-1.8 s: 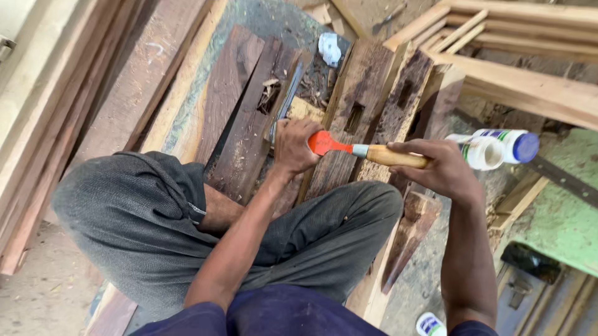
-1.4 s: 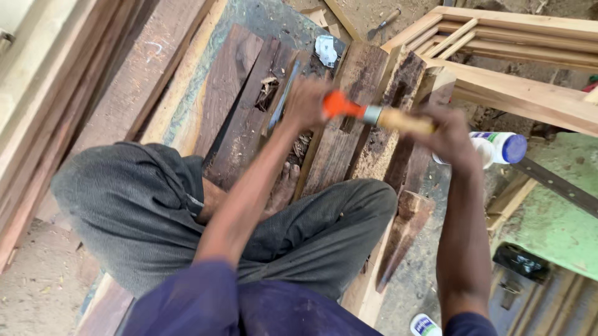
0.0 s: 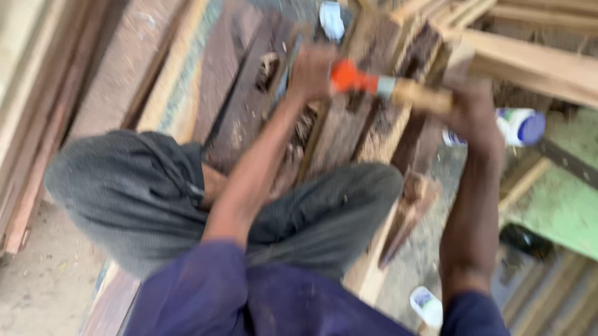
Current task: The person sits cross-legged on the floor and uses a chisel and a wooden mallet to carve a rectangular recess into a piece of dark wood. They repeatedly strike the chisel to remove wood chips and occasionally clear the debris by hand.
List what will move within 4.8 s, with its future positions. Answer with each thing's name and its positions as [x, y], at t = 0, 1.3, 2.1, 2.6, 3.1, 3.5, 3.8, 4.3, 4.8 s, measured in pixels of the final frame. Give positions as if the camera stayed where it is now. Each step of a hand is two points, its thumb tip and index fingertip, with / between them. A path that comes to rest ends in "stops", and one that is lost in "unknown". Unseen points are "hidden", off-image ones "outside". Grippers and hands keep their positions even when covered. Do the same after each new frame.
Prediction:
wide orange chisel with wooden handle: [370, 83] [364, 96] [355, 124] [348, 136] [348, 137] [355, 129] [366, 86] [361, 109] [358, 123]
left hand: [354, 96]/[343, 75] [354, 104]/[340, 84] [342, 124]/[330, 109] [337, 131]/[326, 118] [335, 132]/[326, 117] [345, 127]/[330, 109] [348, 96]/[334, 73] [349, 106]/[336, 89] [340, 116]/[333, 104]
right hand: [418, 118]/[422, 95] [410, 122]/[411, 106] [402, 148]/[401, 134] [399, 154]/[396, 141] [396, 154]/[396, 138] [401, 147]/[402, 131] [410, 121]/[414, 102] [405, 133]/[410, 114] [404, 150]/[404, 133]

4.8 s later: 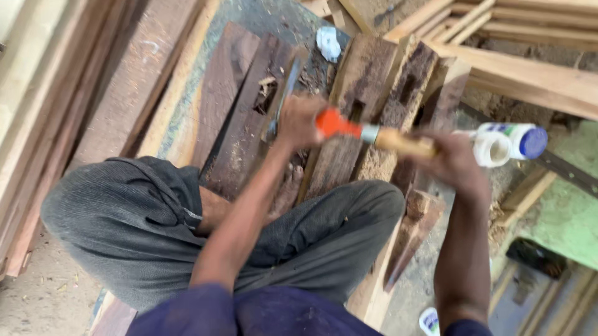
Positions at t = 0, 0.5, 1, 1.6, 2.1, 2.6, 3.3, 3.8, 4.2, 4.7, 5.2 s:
wide orange chisel with wooden handle: [355, 130] [352, 138] [348, 143] [355, 134] [346, 140] [346, 141] [351, 126] [345, 135] [349, 126] [358, 101] [362, 83]
left hand: [337, 123]/[329, 111] [336, 131]/[328, 119] [334, 137]/[326, 122] [336, 126]/[327, 111] [336, 136]/[321, 123] [337, 132]/[326, 120] [337, 124]/[326, 110] [333, 133]/[319, 117] [338, 121]/[321, 108] [344, 104]/[332, 87] [344, 89]/[335, 71]
right hand: [402, 155]/[402, 138] [399, 161]/[399, 142] [401, 162]/[399, 147] [402, 154]/[403, 136] [396, 165]/[395, 146] [398, 156]/[396, 143] [398, 149]/[398, 133] [397, 159]/[396, 139] [396, 142]/[396, 130] [405, 128]/[408, 113] [406, 110]/[411, 87]

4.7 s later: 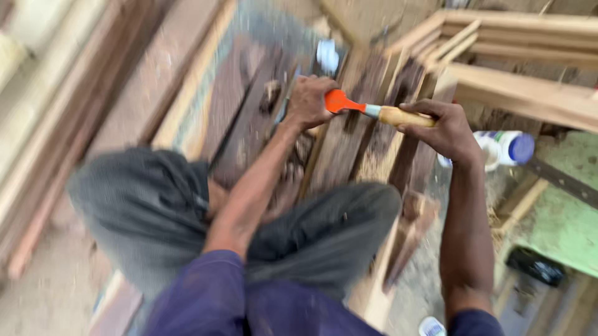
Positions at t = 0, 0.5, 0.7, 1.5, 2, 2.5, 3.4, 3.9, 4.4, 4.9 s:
wide orange chisel with wooden handle: [360, 107] [363, 91] [348, 146] [359, 102] [358, 116] [354, 139] [356, 116] [366, 99] [362, 90] [365, 83]
left hand: [345, 110]/[335, 94] [346, 97]/[338, 80] [332, 139]/[323, 127] [347, 114]/[332, 96] [344, 119]/[330, 104] [341, 134]/[332, 122] [339, 112]/[330, 102] [350, 107]/[339, 91] [353, 100]/[333, 81] [346, 98]/[335, 82]
right hand: [403, 132]/[406, 118] [404, 114]/[408, 94] [396, 159]/[395, 141] [400, 127]/[402, 111] [403, 139]/[404, 124] [402, 156]/[402, 139] [398, 137]/[399, 121] [407, 124]/[407, 110] [406, 114]/[409, 97] [406, 121]/[412, 102]

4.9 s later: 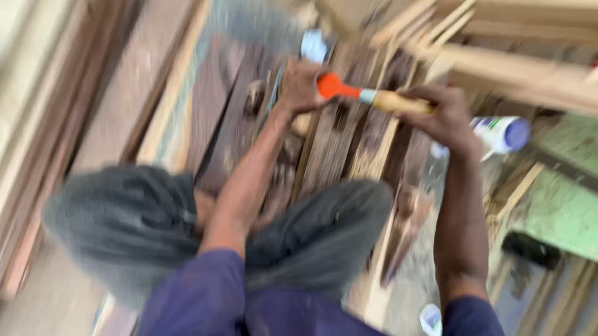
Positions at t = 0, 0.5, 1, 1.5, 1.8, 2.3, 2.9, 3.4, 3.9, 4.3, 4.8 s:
wide orange chisel with wooden handle: [354, 93] [350, 132] [344, 137] [343, 147] [357, 102] [352, 97] [351, 107] [350, 106] [351, 119] [339, 156] [340, 141]
left hand: [337, 108]/[326, 93] [337, 140]/[326, 122] [333, 136]/[320, 123] [332, 146]/[318, 135] [345, 107]/[333, 91] [340, 102]/[327, 91] [334, 105]/[326, 94] [335, 110]/[324, 101] [333, 118]/[323, 111] [321, 145]/[317, 136] [322, 134]/[316, 126]
right hand: [395, 129]/[401, 110] [392, 154]/[392, 140] [389, 157]/[387, 142] [388, 165]/[387, 150] [398, 126]/[399, 107] [393, 120]/[395, 101] [390, 126]/[392, 108] [389, 135]/[392, 117] [390, 143]/[391, 129] [386, 169]/[384, 156] [386, 157]/[385, 142]

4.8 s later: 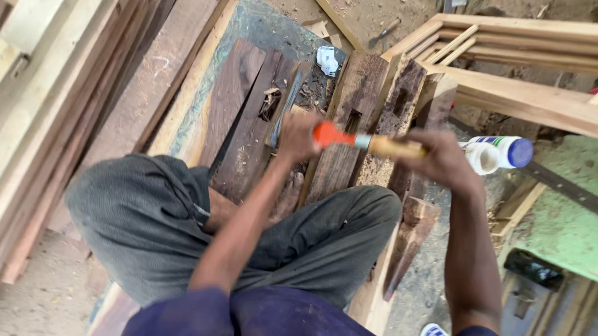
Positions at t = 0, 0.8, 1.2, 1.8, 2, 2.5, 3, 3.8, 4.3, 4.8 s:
wide orange chisel with wooden handle: [349, 139] [365, 115] [352, 149] [346, 139] [362, 94] [369, 162] [351, 179] [338, 184] [297, 181] [282, 173]
left hand: [332, 132]/[326, 123] [342, 119]/[338, 106] [332, 139]/[326, 131] [332, 134]/[323, 120] [344, 104]/[334, 90] [362, 128]/[398, 126] [391, 131]/[375, 110] [367, 108]/[342, 131] [296, 101]/[286, 116] [262, 71]/[257, 93]
right hand: [397, 156]/[396, 141] [410, 136]/[416, 122] [400, 163]/[400, 145] [397, 158]/[393, 140] [415, 125]/[416, 105] [349, 196]/[354, 175] [320, 199]/[330, 180] [312, 200]/[317, 189] [287, 211]/[292, 194] [277, 215]/[284, 190]

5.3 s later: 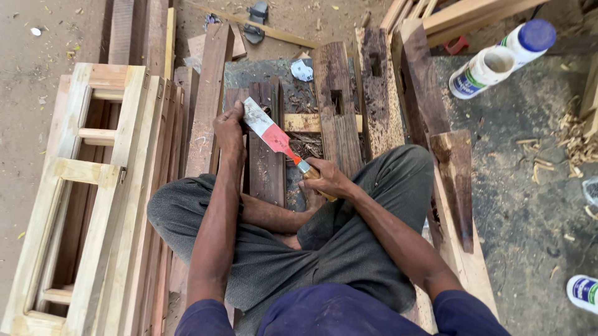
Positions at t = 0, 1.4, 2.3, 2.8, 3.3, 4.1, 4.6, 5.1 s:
wide orange chisel with wooden handle: [291, 154] [296, 157] [325, 132] [324, 132] [323, 119] [329, 129] [332, 143] [332, 131]
left hand: [239, 100]/[249, 113] [246, 106]/[255, 114] [298, 138]/[279, 112] [305, 145]/[281, 119] [308, 139]/[281, 111] [313, 150]/[285, 120] [320, 159]/[288, 132] [317, 146]/[286, 117]
right hand: [301, 184]/[303, 169] [312, 147]/[289, 154] [319, 140]/[305, 126] [320, 135]/[303, 128] [321, 122]/[302, 119] [327, 130]/[309, 125] [329, 142]/[312, 141] [330, 128]/[309, 124]

